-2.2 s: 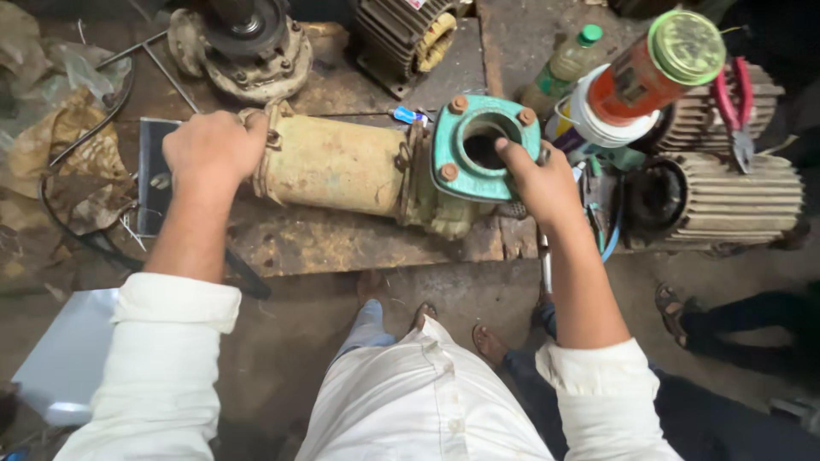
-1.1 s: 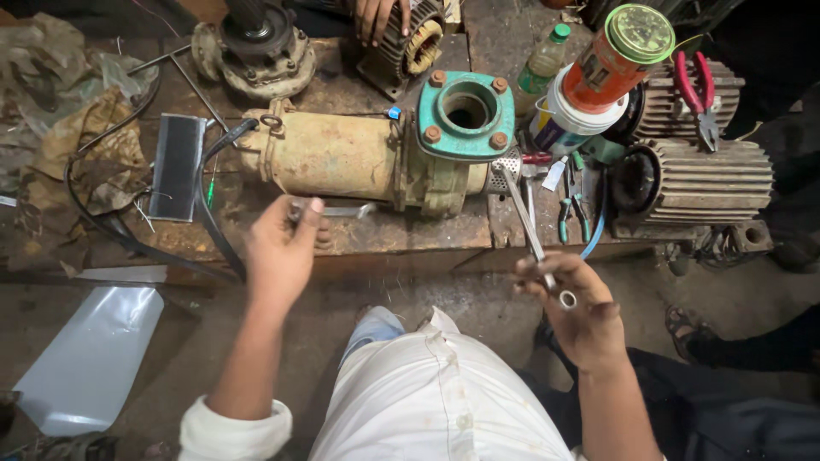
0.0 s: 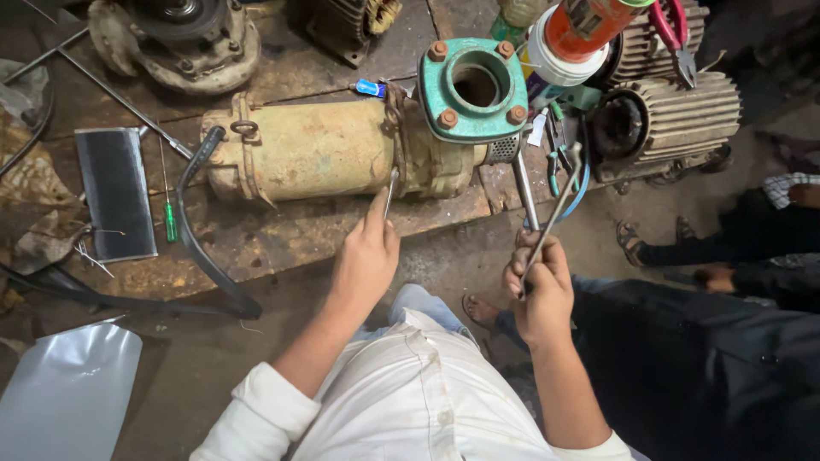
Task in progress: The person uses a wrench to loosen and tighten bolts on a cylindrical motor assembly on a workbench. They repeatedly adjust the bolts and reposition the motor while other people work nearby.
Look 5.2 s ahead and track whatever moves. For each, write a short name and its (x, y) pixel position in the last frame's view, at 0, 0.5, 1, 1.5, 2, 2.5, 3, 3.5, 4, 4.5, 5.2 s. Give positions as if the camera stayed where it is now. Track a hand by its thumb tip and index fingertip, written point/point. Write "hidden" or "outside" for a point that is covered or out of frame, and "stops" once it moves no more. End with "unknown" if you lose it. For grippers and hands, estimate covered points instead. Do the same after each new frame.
small silver open-end wrench: (388, 205) (388, 184) (389, 184) (389, 177) (390, 172) (390, 172) (389, 176) (388, 170) (387, 169) (387, 168) (398, 183)
long offset ring wrench: (551, 223) (449, 227) (419, 213) (424, 219) (427, 216) (428, 216) (433, 215) (453, 231) (421, 210) (418, 201) (427, 199)
left hand: (389, 227)/(381, 194) (389, 217)/(382, 175) (394, 195)/(384, 164) (392, 186)/(387, 162) (391, 174)/(387, 167) (392, 174)/(381, 167) (391, 178)/(386, 171) (390, 174)/(379, 162) (390, 169)/(378, 162) (395, 173)/(374, 166) (428, 197)/(417, 208)
right hand: (524, 268)/(525, 238) (464, 267)/(463, 237) (416, 250)/(424, 215) (427, 258)/(430, 215) (427, 259)/(430, 219) (436, 223)/(442, 253) (443, 225)/(445, 237) (461, 225)/(450, 246) (427, 208)/(418, 234) (409, 217)/(403, 213) (402, 247)/(424, 220)

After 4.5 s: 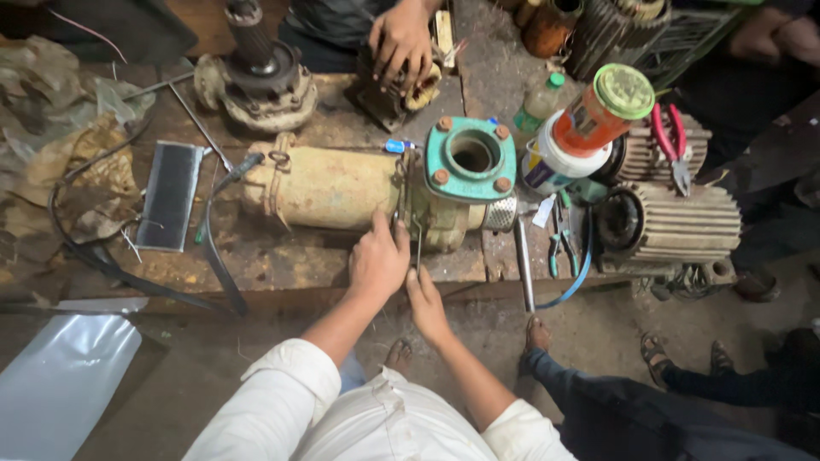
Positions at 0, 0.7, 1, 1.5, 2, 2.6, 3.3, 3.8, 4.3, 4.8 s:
small silver open-end wrench: (396, 220) (404, 237) (409, 240) (415, 245) (416, 247) (412, 243) (403, 237) (399, 233) stops
long offset ring wrench: (419, 256) (430, 258) (436, 263) hidden hidden (446, 287) (424, 284) (424, 272) (421, 267) (427, 263)
left hand: (401, 226)/(385, 217) (427, 253)/(417, 262) (446, 257)/(419, 275) (446, 258)/(430, 270) (444, 258)/(432, 269) (455, 253)/(433, 273) (438, 246)/(411, 268) (427, 229)/(403, 251) (425, 231)/(414, 250) (427, 229)/(416, 248)
right hand: (407, 268)/(405, 265) (397, 297)/(423, 276) (405, 301)/(435, 278) (408, 311)/(430, 294) (415, 320)/(444, 297) (422, 326)/(446, 305) (416, 296)/(434, 270) (418, 297)/(433, 273) (411, 292)/(426, 267) (414, 284)/(431, 264)

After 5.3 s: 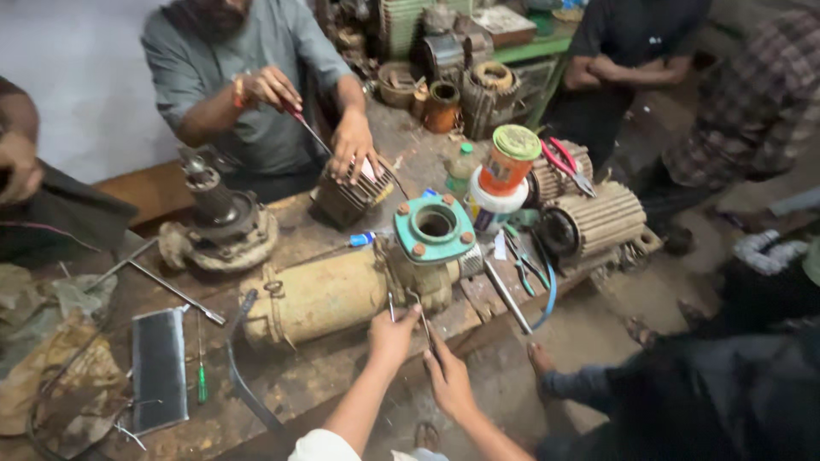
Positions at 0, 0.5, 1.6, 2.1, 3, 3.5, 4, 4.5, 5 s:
small silver open-end wrench: (392, 310) (394, 308) (394, 320) (334, 338) hidden hidden (363, 243) (359, 233) (360, 223)
long offset ring wrench: (428, 336) (428, 342) (425, 330) (519, 380) (510, 344) (505, 336) (532, 298) (524, 191) (498, 190)
left hand: (421, 303)/(417, 318) (425, 311)/(404, 330) (410, 307)/(413, 331) (344, 336)/(336, 334) (352, 233)/(352, 235) (389, 237)/(377, 239) (379, 237)/(366, 240) (367, 226)/(363, 244) (364, 215)/(365, 239)
right hand: (425, 350)/(430, 319) (415, 353)/(427, 319) (414, 332)/(417, 331) (515, 401)/(517, 391) (515, 363)/(511, 351) (511, 356)/(508, 344) (540, 311)/(531, 299) (519, 188)/(510, 192) (495, 186)/(486, 190)

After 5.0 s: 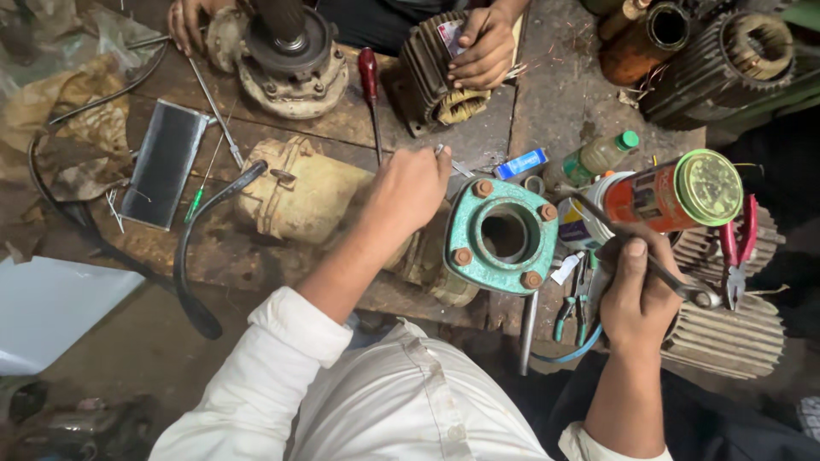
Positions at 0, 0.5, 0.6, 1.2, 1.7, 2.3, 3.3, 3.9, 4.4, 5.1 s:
small silver open-end wrench: (437, 152) (440, 180) (450, 167) (429, 177) (443, 185) (440, 178) (426, 196) (439, 184) stops
long offset ring wrench: (634, 243) (616, 250) (619, 241) (487, 153) (467, 178) (474, 175) (496, 120) (512, 140) (516, 137) (508, 149)
left hand: (447, 148)/(431, 174) (449, 175)/(432, 191) (457, 165)/(437, 185) (442, 175)/(431, 190) (452, 178)/(436, 190) (448, 172)/(434, 184) (439, 187)/(431, 180) (445, 177)/(435, 174) stops
right hand: (637, 239)/(618, 228) (619, 245)/(606, 236) (624, 235)/(614, 225) (488, 177)/(481, 163) (466, 202)/(465, 192) (469, 198)/(466, 185) (494, 143)/(491, 142) (511, 122)/(505, 139) (512, 123)/(506, 140) (508, 134)/(507, 144)

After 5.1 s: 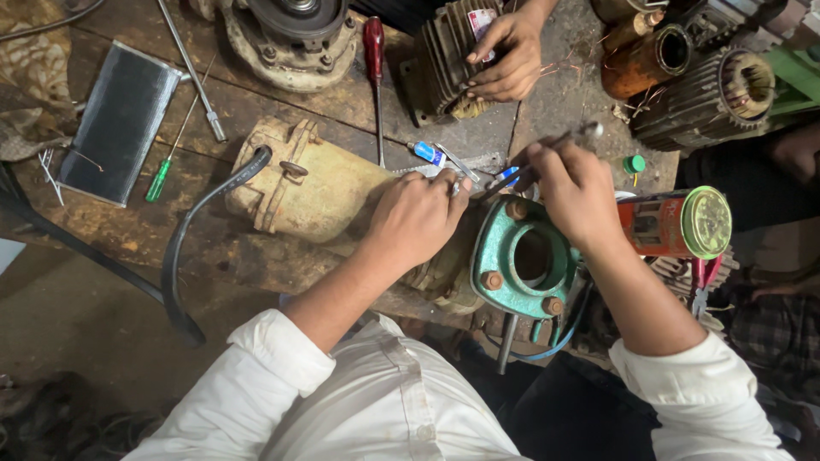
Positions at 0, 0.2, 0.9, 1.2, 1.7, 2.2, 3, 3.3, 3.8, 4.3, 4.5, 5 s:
small silver open-end wrench: (455, 188) (461, 175) (452, 160) (460, 162) (452, 162) (462, 163) (479, 171) (477, 171) (478, 176) (483, 181) (480, 177) (465, 167)
long offset ring wrench: (532, 163) (533, 170) (514, 137) (508, 135) (492, 143) (517, 137) (537, 161) (533, 162) (527, 137) (521, 123) (507, 120) (493, 120)
left hand: (468, 183)/(448, 182) (470, 172)/(448, 187) (461, 165)/(444, 186) (464, 171)/(449, 184) (460, 173)/(444, 182) (465, 177)/(445, 181) (474, 185)/(466, 163) (490, 194)/(464, 157) (496, 212)/(467, 171) (506, 216)/(473, 175) (503, 213)/(471, 175) (472, 176)/(462, 166)
right hand: (536, 149)/(529, 156) (535, 161)/(529, 163) (521, 101)/(511, 115) (516, 104)/(513, 131) (498, 101)/(488, 126) (514, 115)/(510, 127) (551, 111)/(595, 82) (563, 68)/(608, 14) (548, 28)/outside (514, 27)/outside (499, 27)/outside (499, 86)/(500, 84)

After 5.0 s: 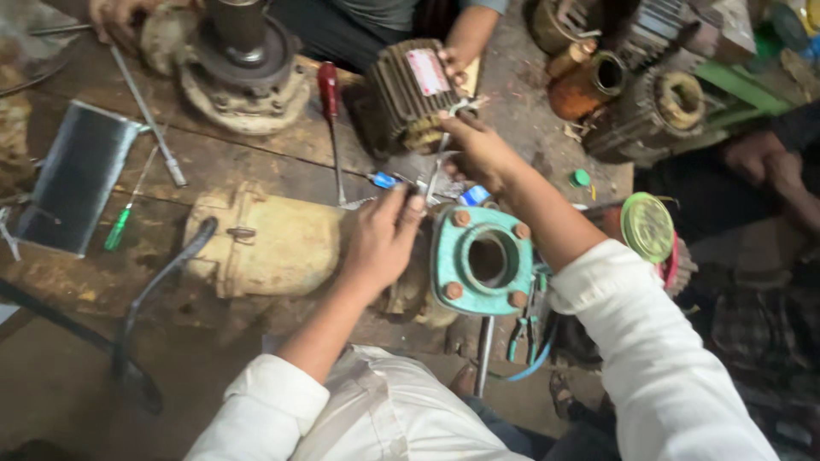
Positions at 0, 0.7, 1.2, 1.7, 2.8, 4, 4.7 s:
small silver open-end wrench: (413, 193) (417, 192) (421, 192) (421, 193) (434, 199) (371, 177) (328, 318)
long offset ring wrench: (445, 147) (442, 129) (456, 147) (465, 151) (480, 156) hidden (417, 346)
left hand: (418, 201)/(411, 192) (423, 200)/(415, 191) (424, 200)/(416, 188) (430, 208)/(418, 183) (460, 248)/(433, 207) (377, 186)/(369, 171) (318, 329)/(316, 314)
right hand: (445, 116)/(448, 114) (433, 105)/(438, 110) (451, 130)/(454, 134) (470, 120)/(491, 91) (446, 107)/(479, 103) (627, 148)/(616, 159) (408, 383)/(423, 345)

